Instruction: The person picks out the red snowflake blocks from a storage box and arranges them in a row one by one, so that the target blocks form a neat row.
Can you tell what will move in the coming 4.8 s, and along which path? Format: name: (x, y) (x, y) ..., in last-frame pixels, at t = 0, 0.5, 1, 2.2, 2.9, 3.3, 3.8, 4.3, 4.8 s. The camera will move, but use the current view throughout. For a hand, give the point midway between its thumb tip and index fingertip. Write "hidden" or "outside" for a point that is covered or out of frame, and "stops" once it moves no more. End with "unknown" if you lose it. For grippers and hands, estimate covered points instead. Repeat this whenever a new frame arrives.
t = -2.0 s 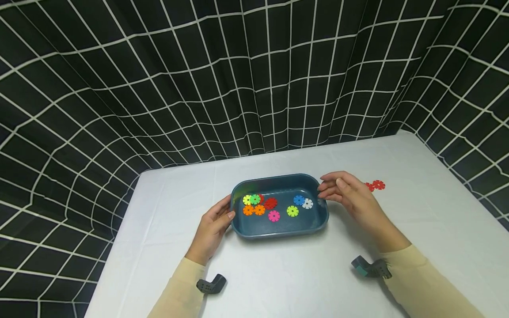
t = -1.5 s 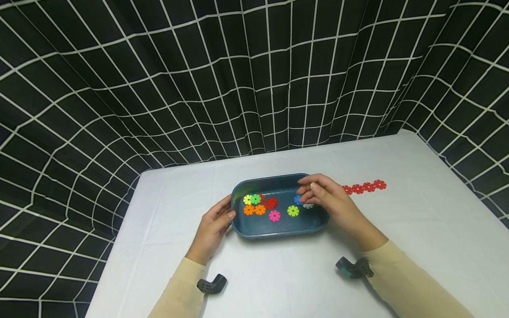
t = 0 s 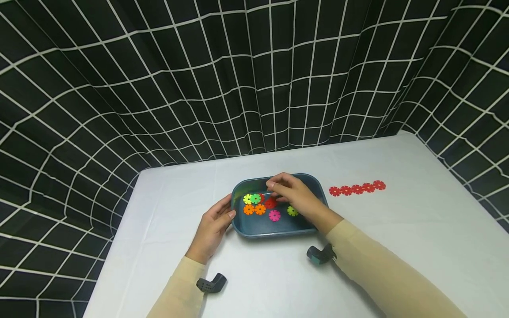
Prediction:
red snowflake block: (272, 202) (272, 202) (271, 202) (271, 198) (269, 195) (270, 193) (274, 190) (282, 188) (288, 191)
right hand: (272, 183) (272, 190) (274, 202) (276, 198) (274, 194) (275, 192) (278, 188) (288, 186) (294, 189)

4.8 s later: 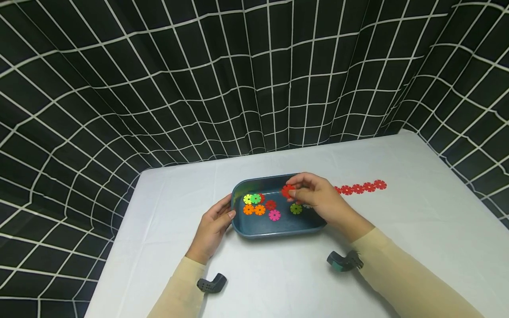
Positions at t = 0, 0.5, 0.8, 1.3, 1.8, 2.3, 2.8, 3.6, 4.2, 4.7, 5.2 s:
red snowflake block: (288, 191) (298, 191) (307, 187) (324, 183) (343, 176) (355, 176) (372, 172) (393, 178) (391, 180) stops
right hand: (294, 188) (305, 188) (314, 185) (330, 181) (348, 175) (360, 174) (378, 170) (402, 175) stops

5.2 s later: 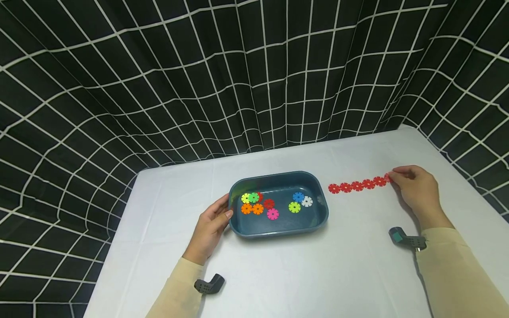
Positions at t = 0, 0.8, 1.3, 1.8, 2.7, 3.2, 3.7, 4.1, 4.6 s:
right hand: (400, 171) (405, 167) (406, 161) (391, 160) (364, 164) (347, 169) (329, 176) (314, 180) (287, 185)

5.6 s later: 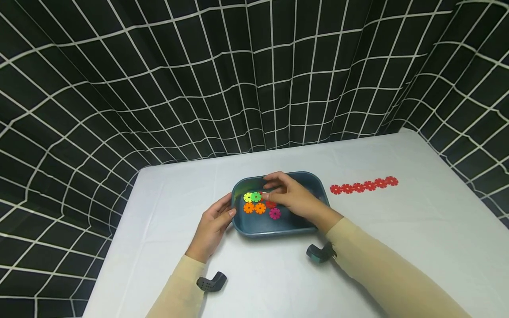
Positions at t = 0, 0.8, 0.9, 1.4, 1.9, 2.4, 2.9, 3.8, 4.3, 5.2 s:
red snowflake block: (270, 204) (270, 204) (270, 204) (273, 205) (272, 201) (268, 197) (269, 195) (274, 189) (285, 185) (317, 176)
right hand: (269, 187) (275, 203) (275, 203) (275, 203) (275, 202) (274, 197) (273, 195) (279, 187) (292, 182) (323, 173)

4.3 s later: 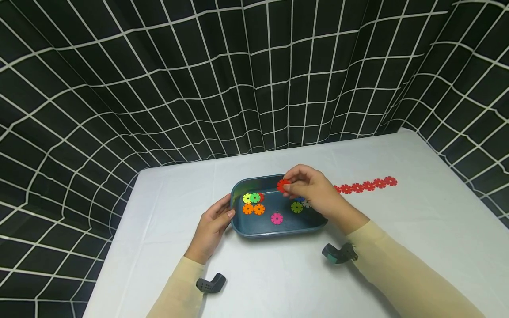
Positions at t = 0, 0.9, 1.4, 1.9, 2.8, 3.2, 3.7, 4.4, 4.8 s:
red snowflake block: (283, 185) (315, 177) (335, 169) (354, 166) (385, 165) (398, 166) (404, 173) (402, 177) (401, 177)
right hand: (290, 183) (321, 173) (341, 166) (360, 163) (391, 162) (403, 163) (411, 170) (412, 174) (413, 174)

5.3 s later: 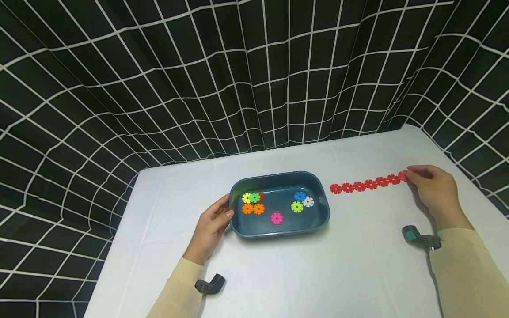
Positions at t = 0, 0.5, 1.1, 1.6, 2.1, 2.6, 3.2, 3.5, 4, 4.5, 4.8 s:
right hand: (418, 170) (420, 168) (418, 163) (416, 155) (403, 151) (389, 151) (363, 158) (340, 165) (307, 173) (276, 178) (264, 179)

